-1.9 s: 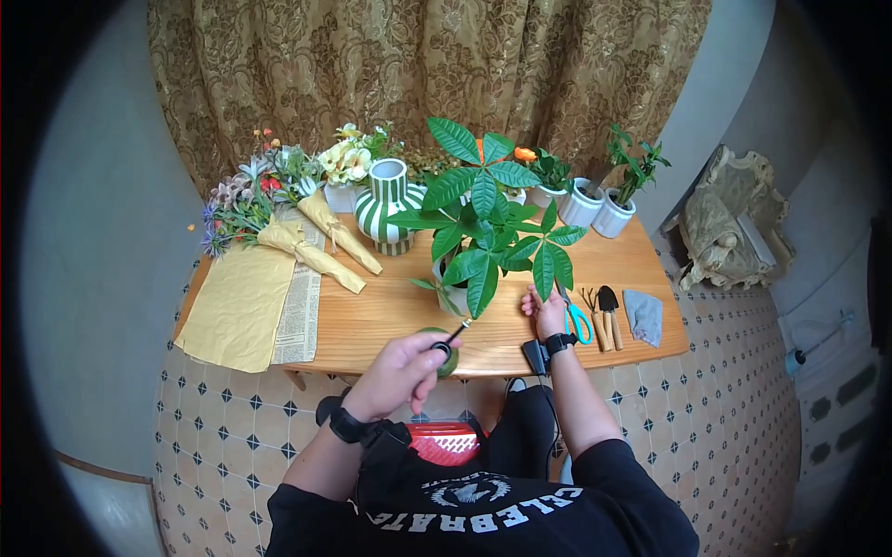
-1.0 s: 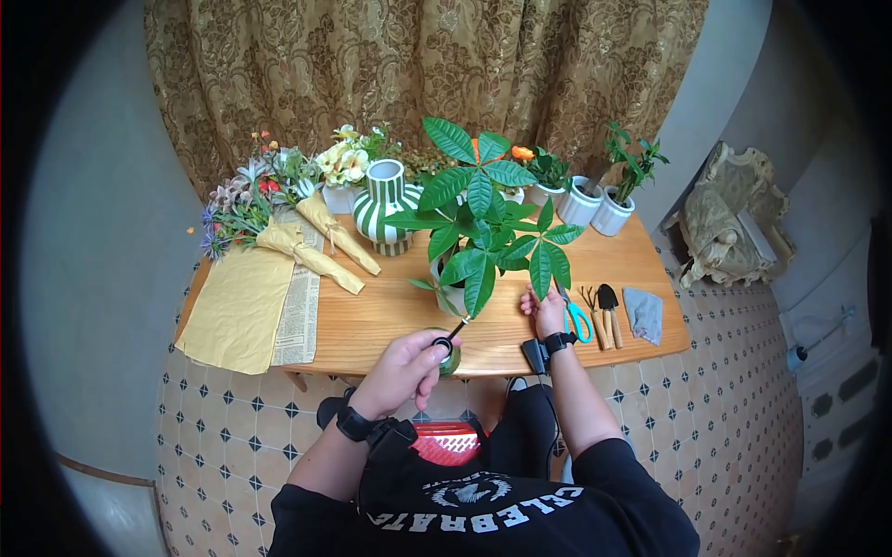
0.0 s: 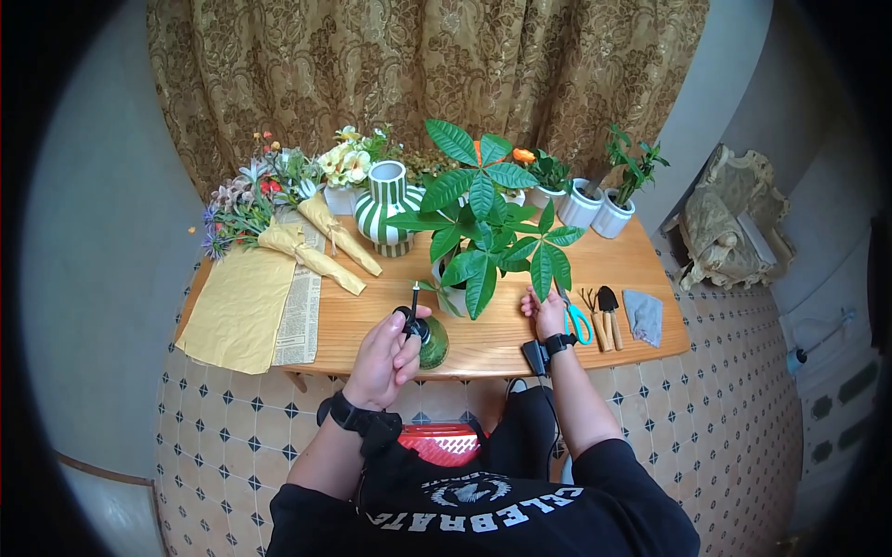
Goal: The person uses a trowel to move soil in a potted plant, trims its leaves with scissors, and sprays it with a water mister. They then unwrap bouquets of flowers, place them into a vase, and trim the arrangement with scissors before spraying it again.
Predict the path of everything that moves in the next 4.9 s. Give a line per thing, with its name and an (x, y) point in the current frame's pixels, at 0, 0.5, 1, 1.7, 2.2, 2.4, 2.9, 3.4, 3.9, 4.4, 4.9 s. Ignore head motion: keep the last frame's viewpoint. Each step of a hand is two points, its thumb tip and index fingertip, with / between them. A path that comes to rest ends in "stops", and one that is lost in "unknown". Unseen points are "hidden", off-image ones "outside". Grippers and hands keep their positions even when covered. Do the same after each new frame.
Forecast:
green glass plant mister: (424, 337) (427, 336) (433, 337) (439, 346) (439, 348) (440, 349) (437, 348) (429, 334) (423, 333) (417, 328) (444, 345)
left hand: (392, 311)/(426, 314) (396, 312)/(432, 320) (416, 331)/(441, 331) (427, 340)/(452, 337) (431, 342)/(455, 337) (432, 343)/(454, 337) (433, 342)/(454, 337) (422, 334)/(440, 331) (398, 316)/(428, 320) (398, 318)/(421, 316) (441, 352)/(461, 344)

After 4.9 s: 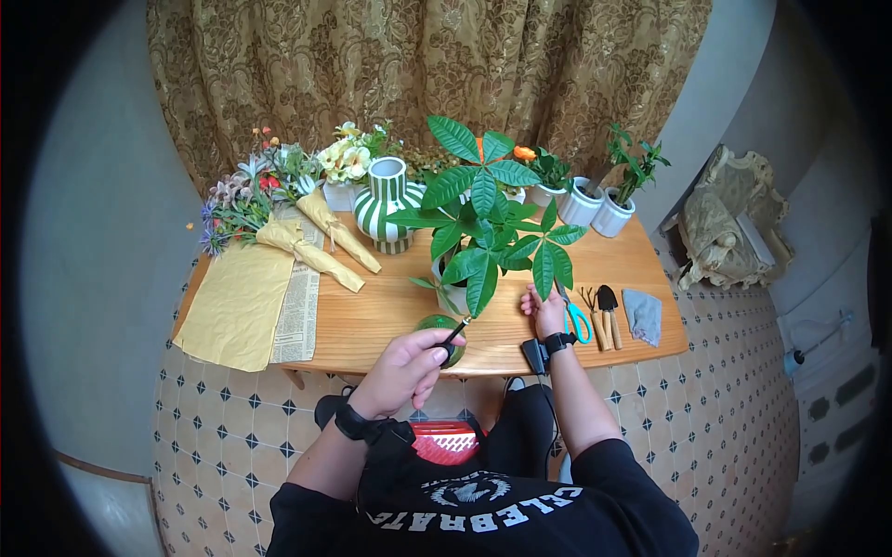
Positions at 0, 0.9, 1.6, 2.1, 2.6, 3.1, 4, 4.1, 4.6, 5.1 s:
green glass plant mister: (445, 344) (447, 358) (437, 347) (424, 333) (423, 333) (425, 330) (426, 331) (426, 333) (441, 343) (443, 346)
left hand: (441, 351)/(462, 343) (452, 358)/(469, 358) (436, 340)/(457, 340) (416, 322)/(437, 317) (409, 318)/(433, 315) (410, 320)/(432, 316) (412, 322)/(433, 321) (412, 321)/(434, 321) (432, 338)/(454, 335) (433, 338)/(457, 337)

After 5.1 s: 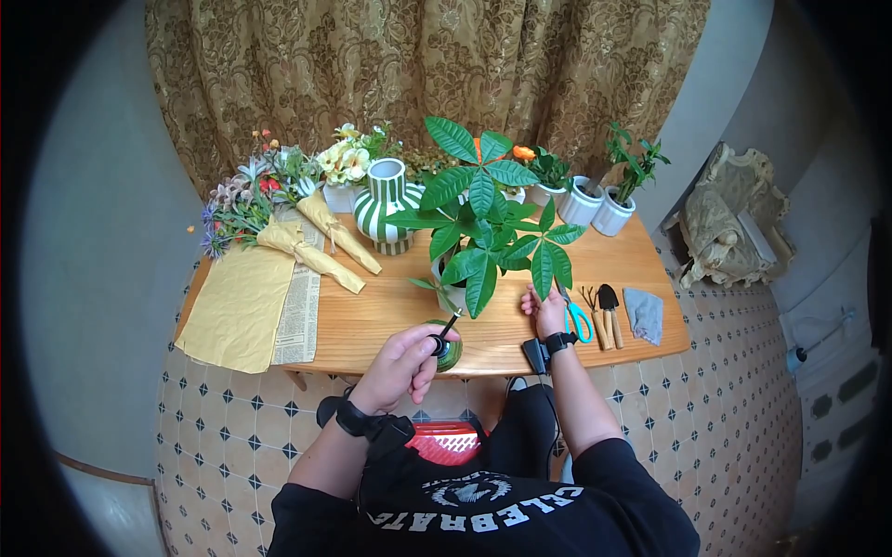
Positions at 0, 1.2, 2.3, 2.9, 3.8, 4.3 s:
green glass plant mister: (442, 347) (439, 347) (430, 340) (425, 336) (417, 330) (417, 330)
left hand: (432, 339)/(456, 338) (432, 336)/(453, 336) (416, 325)/(443, 328) (414, 323)/(438, 323) (404, 319)/(424, 317) (405, 321)/(421, 318)

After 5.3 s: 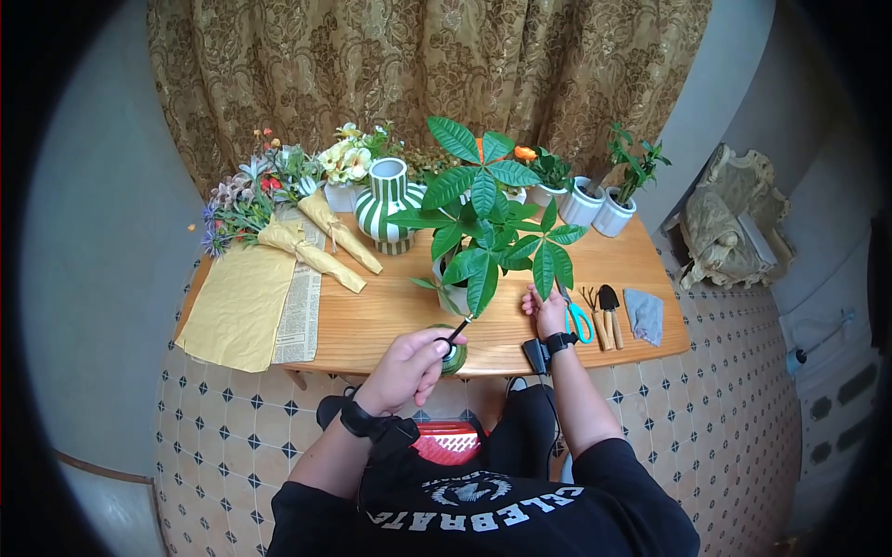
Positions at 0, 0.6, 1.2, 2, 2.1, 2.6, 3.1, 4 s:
green glass plant mister: (446, 350) (455, 344) (446, 343) (442, 341) (442, 341) (438, 340) (429, 329) (424, 326)
left hand: (442, 343)/(465, 343) (456, 342)/(477, 339) (441, 332)/(461, 332) (435, 329)/(457, 329) (435, 329)/(456, 329) (432, 325)/(453, 327) (418, 318)/(438, 314) (409, 313)/(430, 309)

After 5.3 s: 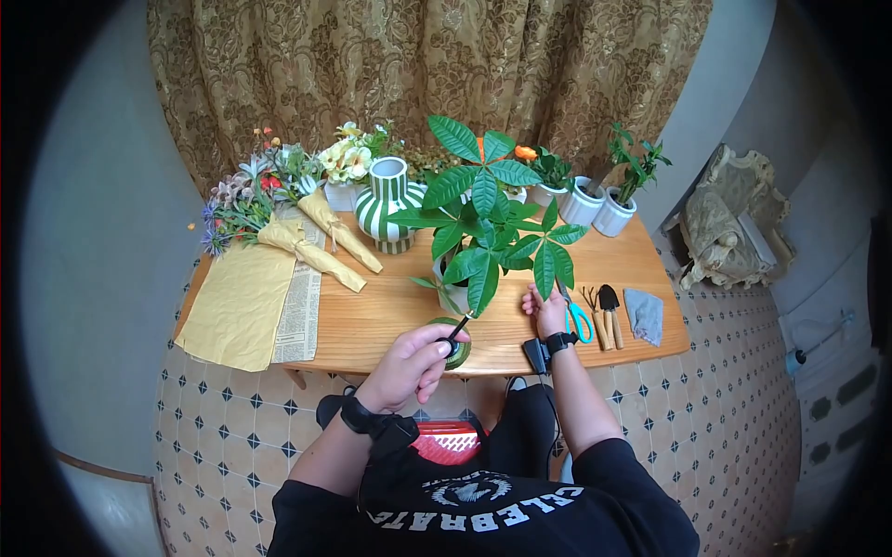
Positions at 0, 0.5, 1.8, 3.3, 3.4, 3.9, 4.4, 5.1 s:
green glass plant mister: (450, 345) (453, 356) (447, 350) (445, 344) (445, 345) (442, 341) (436, 336) (422, 324)
left hand: (445, 344)/(467, 341) (450, 349)/(473, 350) (449, 351)/(469, 348) (442, 340)/(463, 336) (442, 338)/(463, 336) (434, 328)/(457, 329) (426, 323)/(448, 321) (407, 313)/(427, 308)

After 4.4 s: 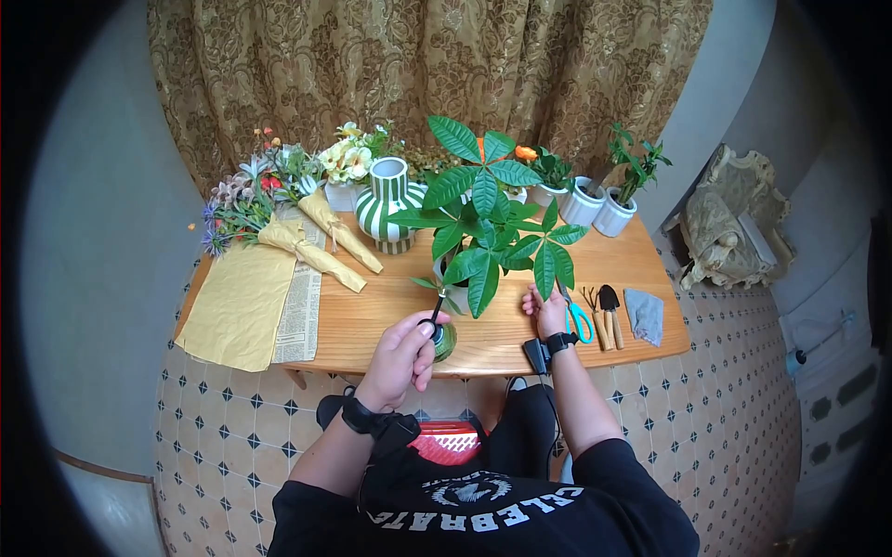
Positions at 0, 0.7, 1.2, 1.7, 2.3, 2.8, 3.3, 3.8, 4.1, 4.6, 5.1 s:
left hand: (426, 323)/(449, 321) (407, 314)/(427, 308) (402, 311)/(428, 311) (408, 314)/(436, 311) (419, 319)/(445, 319) (429, 327)/(452, 327) stops

